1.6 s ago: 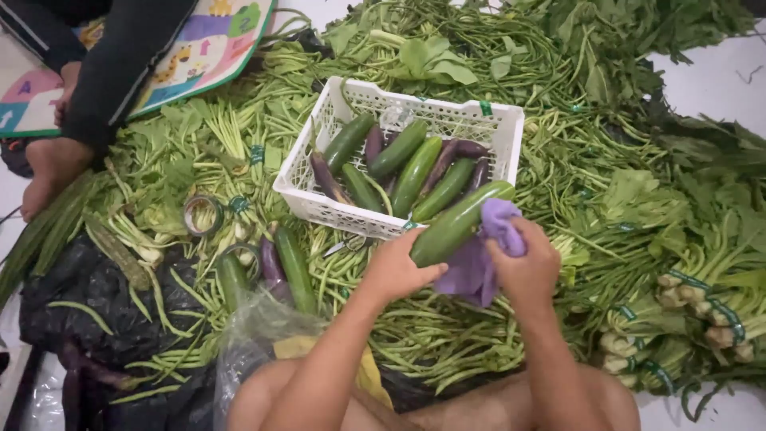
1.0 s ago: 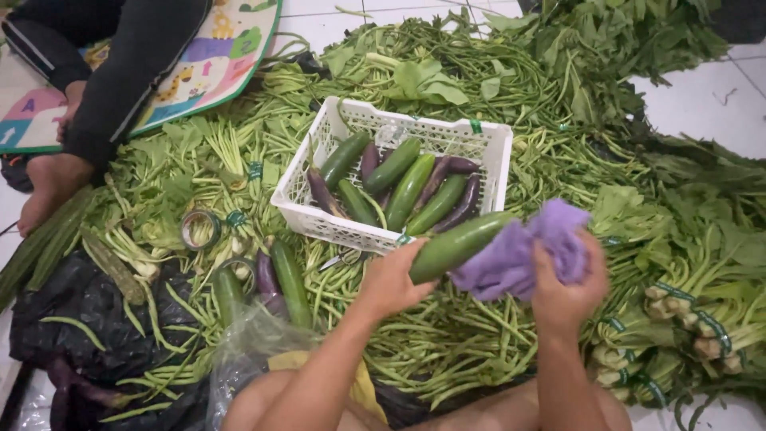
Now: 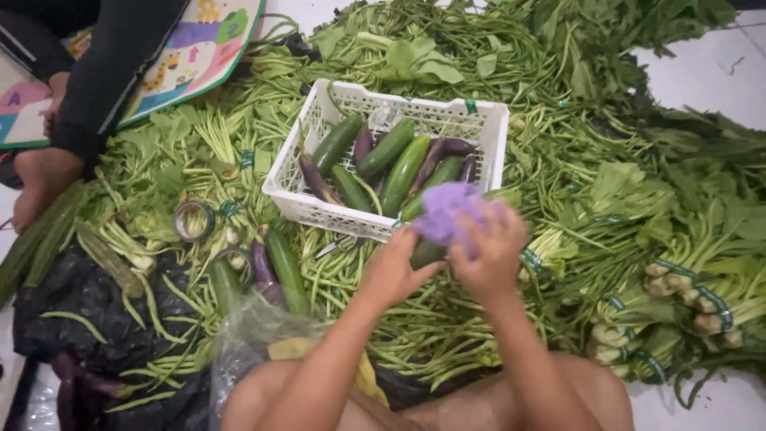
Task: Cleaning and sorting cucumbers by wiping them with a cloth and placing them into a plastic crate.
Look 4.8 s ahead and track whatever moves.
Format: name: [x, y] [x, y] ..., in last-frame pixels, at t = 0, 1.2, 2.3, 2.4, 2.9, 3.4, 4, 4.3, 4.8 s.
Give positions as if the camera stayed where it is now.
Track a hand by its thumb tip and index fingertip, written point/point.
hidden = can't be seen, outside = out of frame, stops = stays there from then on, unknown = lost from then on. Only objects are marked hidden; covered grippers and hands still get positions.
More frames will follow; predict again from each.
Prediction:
large green cucumber: [457, 230] [442, 240] [476, 220] [439, 242] [473, 219] [472, 225] [462, 231] stops
purple cloth: [452, 213] [465, 203] [452, 223] [465, 200] [451, 226] [439, 237] [466, 219] [517, 207] [456, 218]
left hand: [441, 267]/[425, 237] [444, 271]/[428, 224] [430, 275]/[422, 239] [438, 270]/[423, 226] [432, 279]/[415, 265] [438, 274]/[422, 237] [438, 272]/[425, 231] [446, 271]/[427, 228] [439, 273]/[427, 235]
right hand: [454, 237]/[455, 214] [472, 234]/[465, 193] [432, 265]/[410, 228] [465, 243]/[455, 205] [431, 259]/[407, 241] [424, 273]/[405, 250] [453, 257]/[451, 226] [506, 220]/[522, 194] [447, 252]/[446, 231]

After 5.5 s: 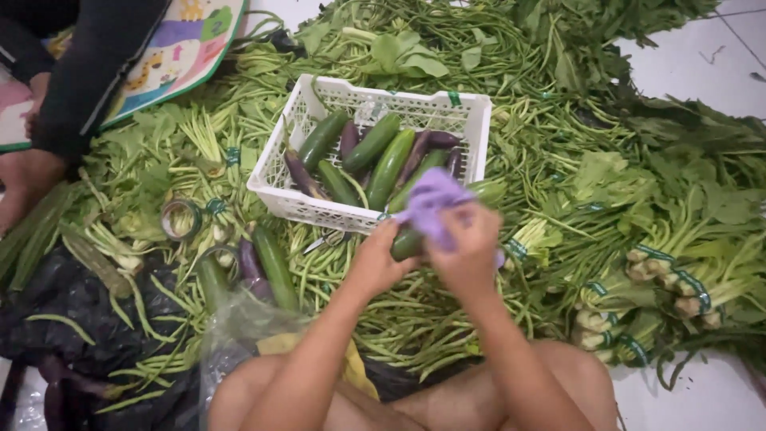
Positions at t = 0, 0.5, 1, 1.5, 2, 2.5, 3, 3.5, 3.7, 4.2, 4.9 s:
large green cucumber: [445, 221] [456, 211] [420, 234] [428, 233] [463, 217] [463, 208] [452, 209] [454, 214] [456, 220] [456, 220] [470, 212]
purple cloth: [438, 206] [435, 233] [462, 211] [468, 197] [437, 237] [441, 234] [428, 233] [428, 237] [429, 237] [439, 236] [438, 236]
left hand: [422, 264]/[408, 222] [411, 251]/[405, 227] [421, 264]/[411, 220] [423, 262]/[416, 221] [406, 261]/[409, 222] [410, 258]/[410, 234] [409, 257]/[411, 234] [408, 253]/[415, 236] [410, 259]/[416, 242] [402, 260]/[410, 245] [402, 252]/[410, 242]
right hand: [431, 234]/[440, 217] [373, 263]/[398, 254] [436, 231]/[440, 227] [454, 212]/[458, 204] [395, 260]/[397, 241] [403, 265]/[402, 233] [396, 261]/[400, 229] [401, 254]/[407, 225] [402, 255]/[411, 226] [409, 251]/[419, 224] [406, 253]/[417, 224]

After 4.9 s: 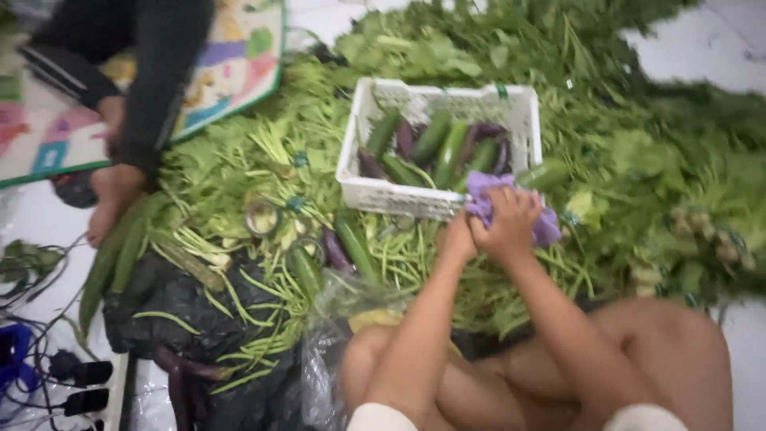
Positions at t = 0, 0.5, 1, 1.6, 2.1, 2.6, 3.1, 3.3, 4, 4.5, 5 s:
large green cucumber: [530, 182] [533, 190] [530, 191] [527, 182] [523, 178] [518, 190] [521, 187] [513, 191] [513, 194] [524, 185] [521, 189]
purple cloth: [505, 204] [511, 211] [508, 210] [505, 201] [504, 199] [523, 181] [516, 182] [546, 184] [542, 176] [551, 200] [615, 94]
left hand: [472, 222]/[474, 215] [476, 224]/[477, 219] [483, 226]/[479, 221] [476, 227]/[470, 203] [490, 216]/[483, 201] [512, 224]/[492, 194] [505, 218]/[489, 200] [514, 217]/[494, 190] stops
right hand: [475, 222]/[485, 196] [472, 229]/[485, 201] [469, 229]/[482, 203] [466, 219]/[483, 198] [475, 217]/[485, 197] [498, 201]/[500, 188] [489, 193]/[491, 187] [534, 161]/[543, 167] [530, 168]/[533, 164] [536, 222]/[537, 193] [626, 76]/[662, 45]

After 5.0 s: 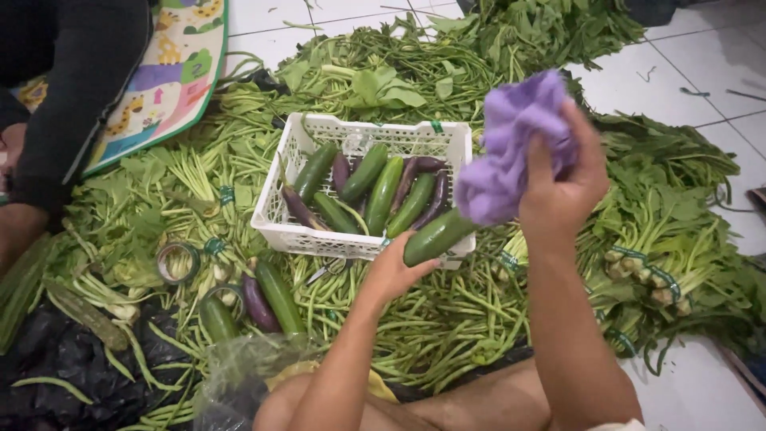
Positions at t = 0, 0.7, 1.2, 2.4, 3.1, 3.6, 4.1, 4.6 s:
large green cucumber: [445, 233] [424, 247] [429, 239] [444, 239] [458, 223] [435, 239] [428, 240] [429, 234]
purple cloth: [515, 150] [439, 223] [456, 219] [470, 209] [423, 240] [456, 200] [429, 199] [438, 193]
left hand: [441, 268]/[419, 236] [441, 273]/[425, 244] [437, 265]/[426, 227] [442, 273]/[427, 243] [443, 273]/[426, 247] [440, 270]/[421, 244] [441, 257]/[417, 241] [442, 259]/[417, 252]
right hand: [526, 129]/[558, 99] [423, 225]/[445, 210] [437, 226]/[462, 211] [453, 206]/[479, 207] [391, 256]/[415, 245] [429, 206]/[455, 210] [417, 184]/[438, 202] [422, 180]/[436, 186]

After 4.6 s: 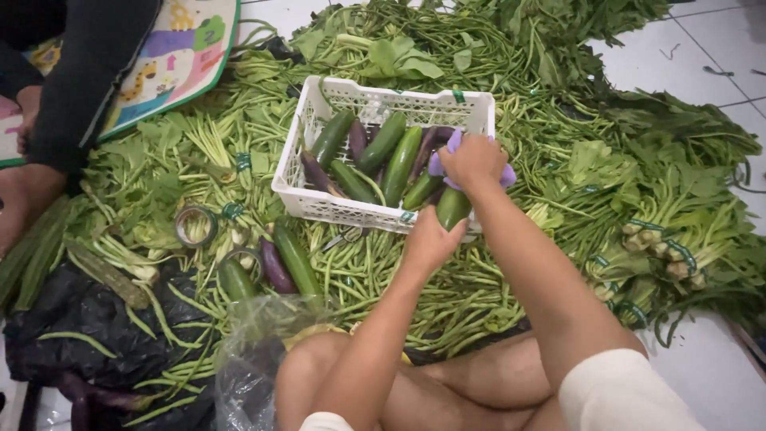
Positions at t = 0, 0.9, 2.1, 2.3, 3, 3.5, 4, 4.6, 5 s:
large green cucumber: [456, 201] [449, 237] [455, 223] [455, 221] [455, 191] [464, 190] [463, 209] stops
purple cloth: [464, 163] [447, 191] [470, 157] [485, 194] [484, 204] [519, 215] [491, 204] [507, 195] [485, 208]
left hand: [470, 224]/[443, 219] [469, 251]/[446, 213] [467, 252]/[443, 204] [467, 251]/[445, 200] [459, 218]/[444, 184] [466, 221]/[446, 183] [467, 244]/[457, 193] [450, 226]/[455, 190] [452, 225]/[454, 197]
right hand: [449, 149]/[462, 156] [436, 222]/[461, 197] [452, 172]/[470, 159] [462, 222]/[484, 190] [456, 255]/[471, 237] [499, 230]/[507, 212] [468, 225]/[501, 187] [491, 208]/[511, 183] [472, 224]/[476, 203]

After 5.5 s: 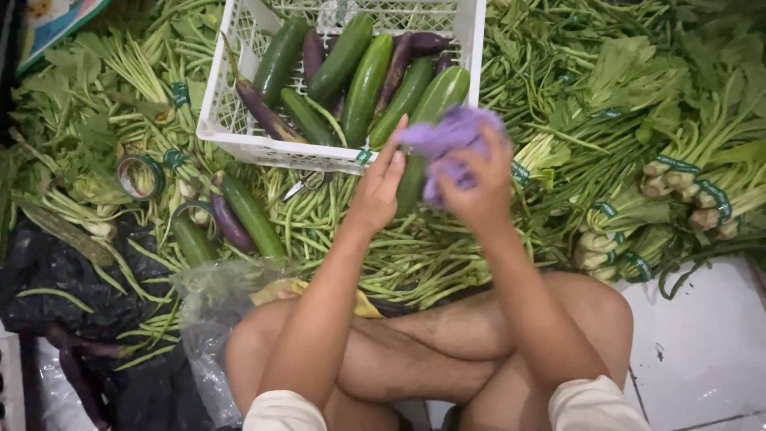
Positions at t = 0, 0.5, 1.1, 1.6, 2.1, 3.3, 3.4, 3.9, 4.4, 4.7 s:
large green cucumber: [429, 138] [433, 129] [427, 176] [447, 136] [448, 134] [454, 145] [450, 157] [380, 221] [404, 228] [397, 213]
purple cloth: [455, 144] [435, 187] [481, 141] [438, 181] [437, 180] [497, 158] [500, 159] [414, 220] [440, 177] [424, 209]
left hand: [399, 151]/[408, 117] [403, 155]/[410, 121] [416, 160]/[424, 140] [403, 162]/[423, 134] [406, 156]/[423, 136] [427, 178]/[428, 135] [426, 192]/[428, 144] [354, 195]/[389, 162] [390, 325]/[407, 164] [404, 284]/[402, 157]
right hand: [434, 163]/[447, 154] [434, 188]/[433, 161] [454, 180]/[457, 116] [393, 216]/[399, 216] [384, 222]/[393, 223] [462, 172]/[512, 144] [468, 173]/[536, 138] [404, 260]/[425, 195] [433, 185]/[449, 144] [440, 209]/[438, 180]

